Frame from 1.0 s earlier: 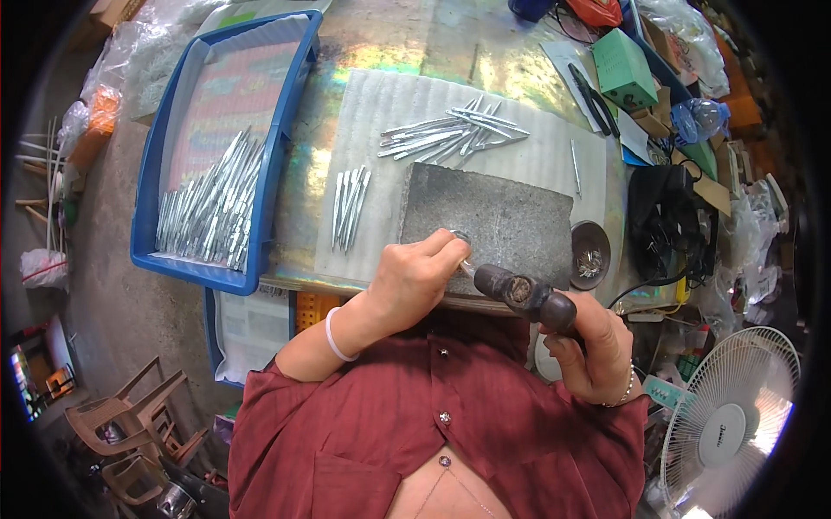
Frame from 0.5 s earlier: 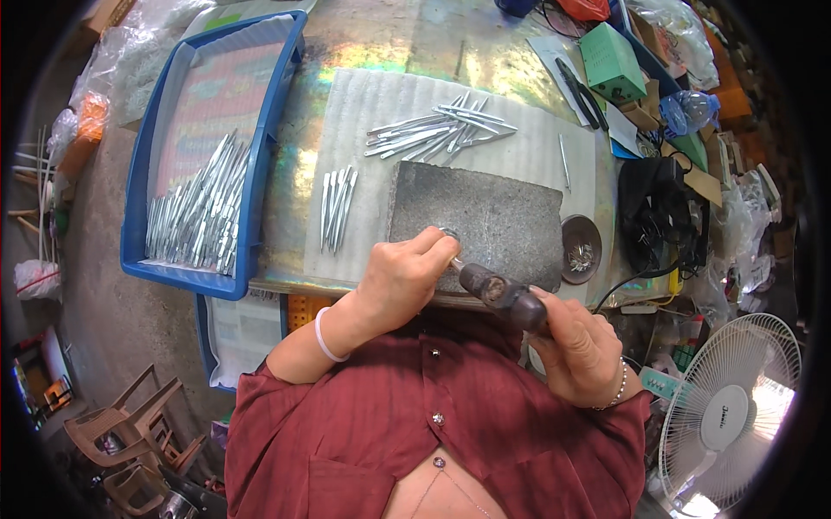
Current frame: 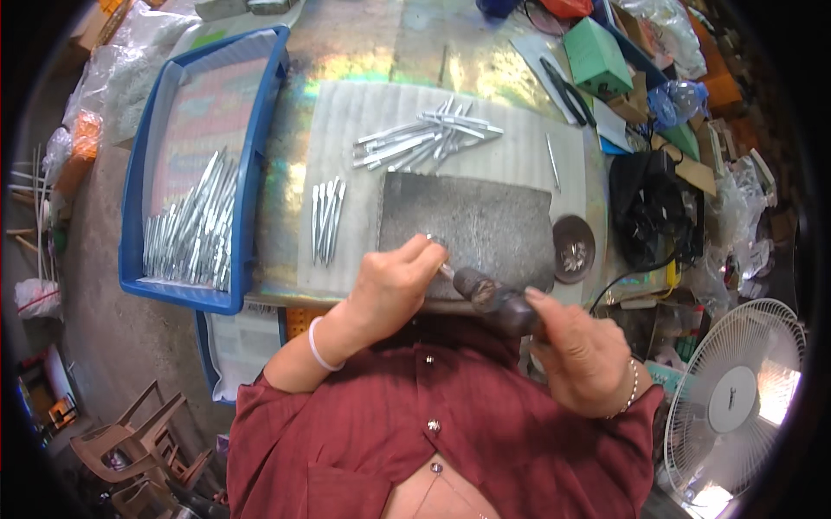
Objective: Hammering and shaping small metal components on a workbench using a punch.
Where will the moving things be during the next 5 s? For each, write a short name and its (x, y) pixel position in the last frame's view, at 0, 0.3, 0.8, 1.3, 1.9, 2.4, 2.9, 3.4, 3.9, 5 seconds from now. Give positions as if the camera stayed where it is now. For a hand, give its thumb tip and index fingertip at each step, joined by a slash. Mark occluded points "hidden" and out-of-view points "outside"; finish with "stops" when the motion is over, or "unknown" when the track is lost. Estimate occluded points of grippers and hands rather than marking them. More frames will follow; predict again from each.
ball-peen hammer with wooden handle: (517, 311) (507, 310) (497, 238) (488, 235) stops
slim silver metal handle: (443, 267) (439, 268) (367, 218) (380, 237) (442, 271) (454, 292) (458, 290) (444, 301) (448, 306) (451, 304)
slim silver metal rod: (553, 162) (553, 162) (553, 162) (559, 149) (538, 276) (481, 280) (485, 271) (461, 291) (459, 302) (459, 302)
left hand: (426, 271)/(439, 266) (430, 272)/(440, 269) (386, 227)/(403, 235) (390, 256)/(398, 230) (439, 273)/(453, 259) (446, 296)/(453, 280) (452, 306)/(454, 290) (453, 288)/(452, 290) (455, 265)/(453, 288) (468, 261)/(460, 283)
right hand: (538, 345)/(536, 297) (554, 369)/(562, 329) (510, 268)/(511, 233) (557, 155)/(565, 141) (527, 256)/(514, 250) (461, 284)/(467, 272) (463, 291)/(471, 276) (464, 266)/(473, 271) (466, 252)/(473, 266) (481, 245)/(483, 264)

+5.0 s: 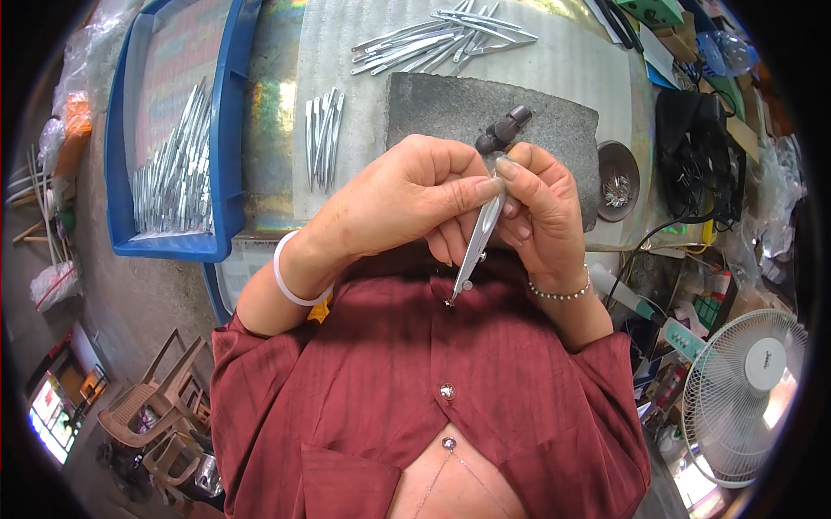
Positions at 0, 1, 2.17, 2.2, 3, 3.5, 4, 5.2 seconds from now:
slim silver metal handle: (475, 236) (488, 235) (476, 216) (476, 225) (476, 221) (466, 224) (415, 244) (446, 257)
slim silver metal rod: (486, 234) (498, 233) (596, 76) stops
left hand: (498, 181)/(487, 210) (517, 203)/(499, 211) (439, 219)/(431, 214) (448, 237)/(441, 231) (473, 221)/(473, 217) (465, 223)/(463, 219) (419, 241)/(420, 230) (456, 270)/(450, 246)
right hand: (513, 162)/(516, 186) (524, 163)/(526, 185) (492, 202)/(480, 190) (490, 205)/(479, 195) (476, 182)/(484, 180) (463, 183)/(466, 182) (409, 200)/(408, 199) (454, 212)/(438, 211)

